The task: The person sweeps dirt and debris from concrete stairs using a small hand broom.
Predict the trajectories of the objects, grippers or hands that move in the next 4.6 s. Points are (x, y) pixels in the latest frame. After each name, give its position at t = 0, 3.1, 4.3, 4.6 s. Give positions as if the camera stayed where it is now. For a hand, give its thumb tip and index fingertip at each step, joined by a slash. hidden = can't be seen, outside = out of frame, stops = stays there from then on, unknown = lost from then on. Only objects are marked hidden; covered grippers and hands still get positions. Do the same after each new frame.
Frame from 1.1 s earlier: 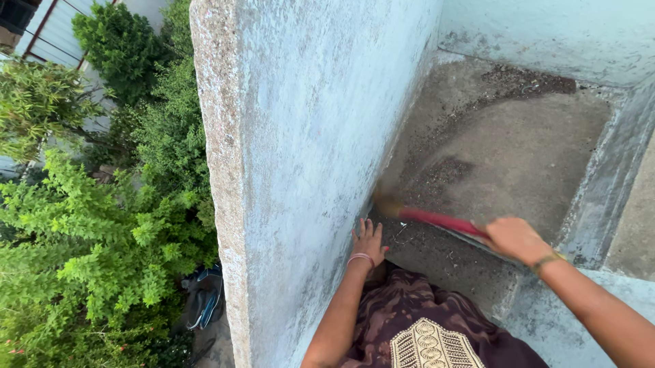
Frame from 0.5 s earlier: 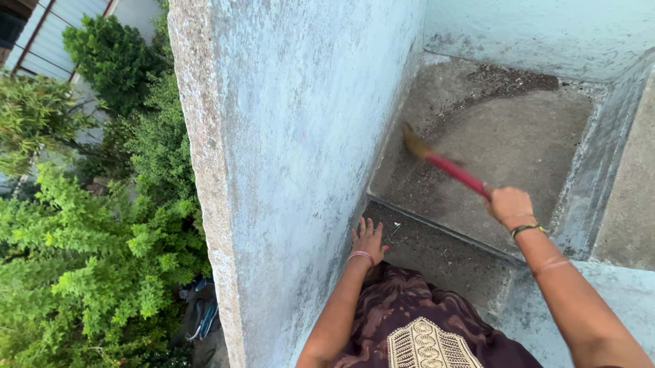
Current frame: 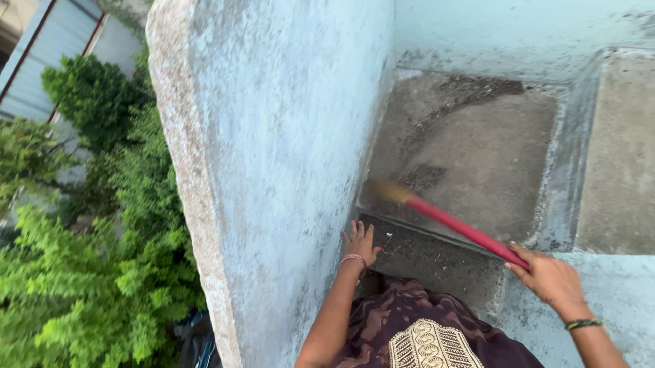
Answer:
straw hand broom with red handle: (450, 222) (499, 100) (570, 110) (512, 115)
left hand: (378, 250)/(370, 224) outside outside outside
right hand: (506, 266)/(512, 242) (531, 123)/(532, 120) (567, 137)/(575, 141) (539, 163)/(545, 150)

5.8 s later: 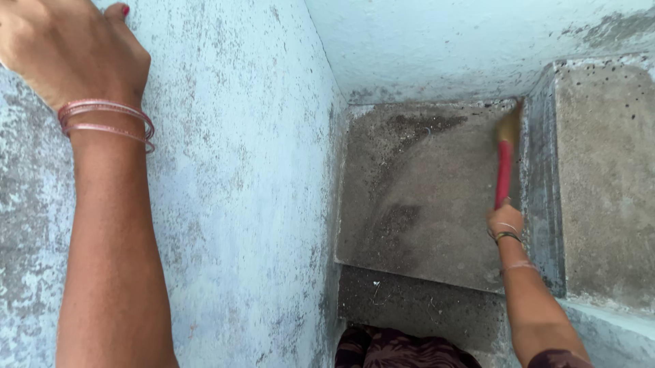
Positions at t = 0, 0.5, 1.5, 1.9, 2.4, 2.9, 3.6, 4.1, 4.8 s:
straw hand broom with red handle: (505, 166) (485, 190) (488, 299) (455, 300) (434, 232) (347, 182) (349, 160) (354, 158) (354, 169)
left hand: (105, 16)/(63, 34) outside (369, 187)/(321, 121) (375, 292)/(360, 251) (364, 284)/(347, 251) (354, 274)/(340, 246) (351, 276)/(338, 252) (349, 275)/(335, 251) (346, 272)/(330, 247)
right hand: (490, 204)/(505, 199) (487, 251)/(502, 232) outside/(501, 350) outside/(490, 359) (434, 274)/(440, 278) (358, 212)/(359, 218) (355, 192)/(356, 197) (356, 185)/(355, 191) (355, 209)/(355, 211)

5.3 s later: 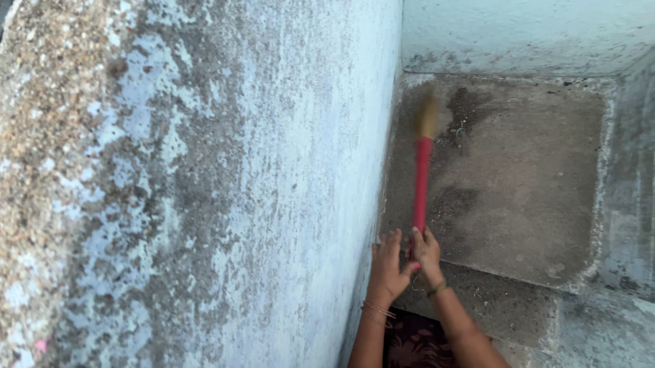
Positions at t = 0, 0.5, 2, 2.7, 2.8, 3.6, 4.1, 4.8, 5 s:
straw hand broom with red handle: (422, 169) (409, 186) (434, 155) (428, 140) (428, 135) (468, 151) (441, 166) (449, 180) (423, 156)
left hand: (418, 265)/(397, 230) (414, 256)/(398, 227) (415, 254)/(397, 225) (415, 252)/(397, 223) (416, 251)/(397, 223) (415, 256)/(397, 228) stops
right hand: (416, 229)/(413, 228) (412, 246)/(418, 238) (427, 190)/(427, 191) (426, 187)/(432, 182) (437, 180)/(442, 172) (462, 193)/(461, 193) (436, 209)/(437, 206) (425, 216)/(425, 219) (416, 208)/(418, 207)

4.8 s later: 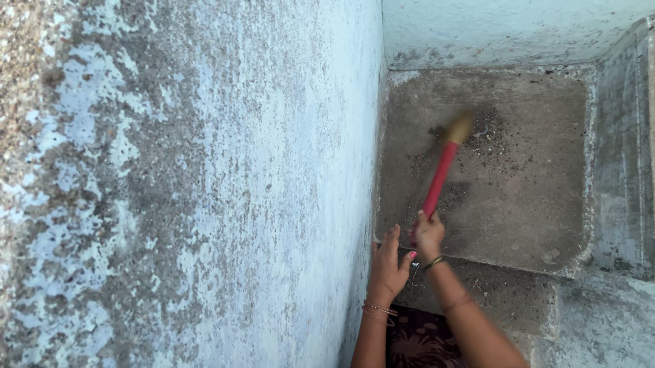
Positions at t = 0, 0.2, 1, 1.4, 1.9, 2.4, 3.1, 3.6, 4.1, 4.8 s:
straw hand broom with red handle: (442, 172) (414, 150) (433, 131) (495, 141) (469, 161) (411, 185) (430, 224) (408, 234) (409, 255) (454, 275)
left hand: (414, 253)/(395, 224) (412, 252)/(393, 225) (411, 250)/(391, 224) (411, 252)/(392, 225) (409, 254)/(391, 228) (408, 255)/(392, 228) (406, 249)/(389, 221) (409, 248)/(395, 218) (413, 251)/(401, 219) (391, 238)/(378, 212)
right hand: (420, 209)/(420, 212) (410, 202)/(413, 200) (444, 173)/(446, 167) (467, 170)/(467, 172) (460, 203)/(460, 201) (424, 240)/(432, 228) (433, 278)/(440, 266) (420, 293)/(428, 277) (424, 310)/(432, 295) (455, 345)/(466, 330)

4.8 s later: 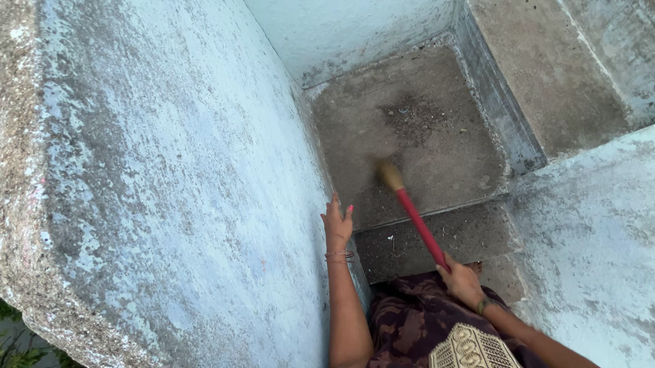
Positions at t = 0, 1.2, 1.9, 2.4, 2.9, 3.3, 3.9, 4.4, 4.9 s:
straw hand broom with red handle: (414, 216) (454, 235) (447, 243) (507, 249) (461, 243) (430, 251) (415, 237) (417, 223) (419, 210)
left hand: (351, 207)/(334, 192) (360, 216)/(347, 198) (372, 225)/(356, 208) (376, 227)/(361, 209) (376, 226)/(360, 207) (373, 226)/(357, 208) (363, 228)/(349, 208) stops
right hand: (436, 268)/(443, 254) (505, 302)/(502, 278) (516, 284)/(501, 263) (565, 287)/(558, 281) (510, 275)/(510, 279) (496, 282)/(484, 272) (472, 281)/(468, 259) (462, 266)/(462, 252) (454, 256)/(457, 245)

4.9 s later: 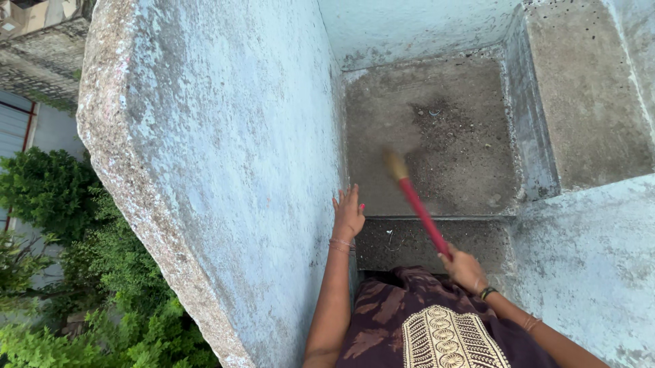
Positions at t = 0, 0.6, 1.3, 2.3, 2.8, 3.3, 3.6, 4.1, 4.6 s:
straw hand broom with red handle: (418, 206) (378, 186) (394, 201) (508, 197) (515, 173) (532, 161) (516, 166) (523, 185) (534, 204)
left hand: (361, 207)/(354, 185) (364, 213)/(357, 191) (369, 213)/(364, 191) (409, 206)/(408, 182) (420, 216)/(415, 191) (417, 227)/(410, 203) (422, 228)/(414, 204) (427, 225)/(417, 200) (420, 223)/(413, 198)
right hand: (439, 256)/(444, 247) (405, 222)/(410, 211) (419, 237)/(425, 224) (506, 239)/(512, 240) (512, 220)/(516, 219) (523, 200)/(524, 206) (520, 207)/(528, 202) (526, 229)/(536, 225) (529, 248)/(537, 241)

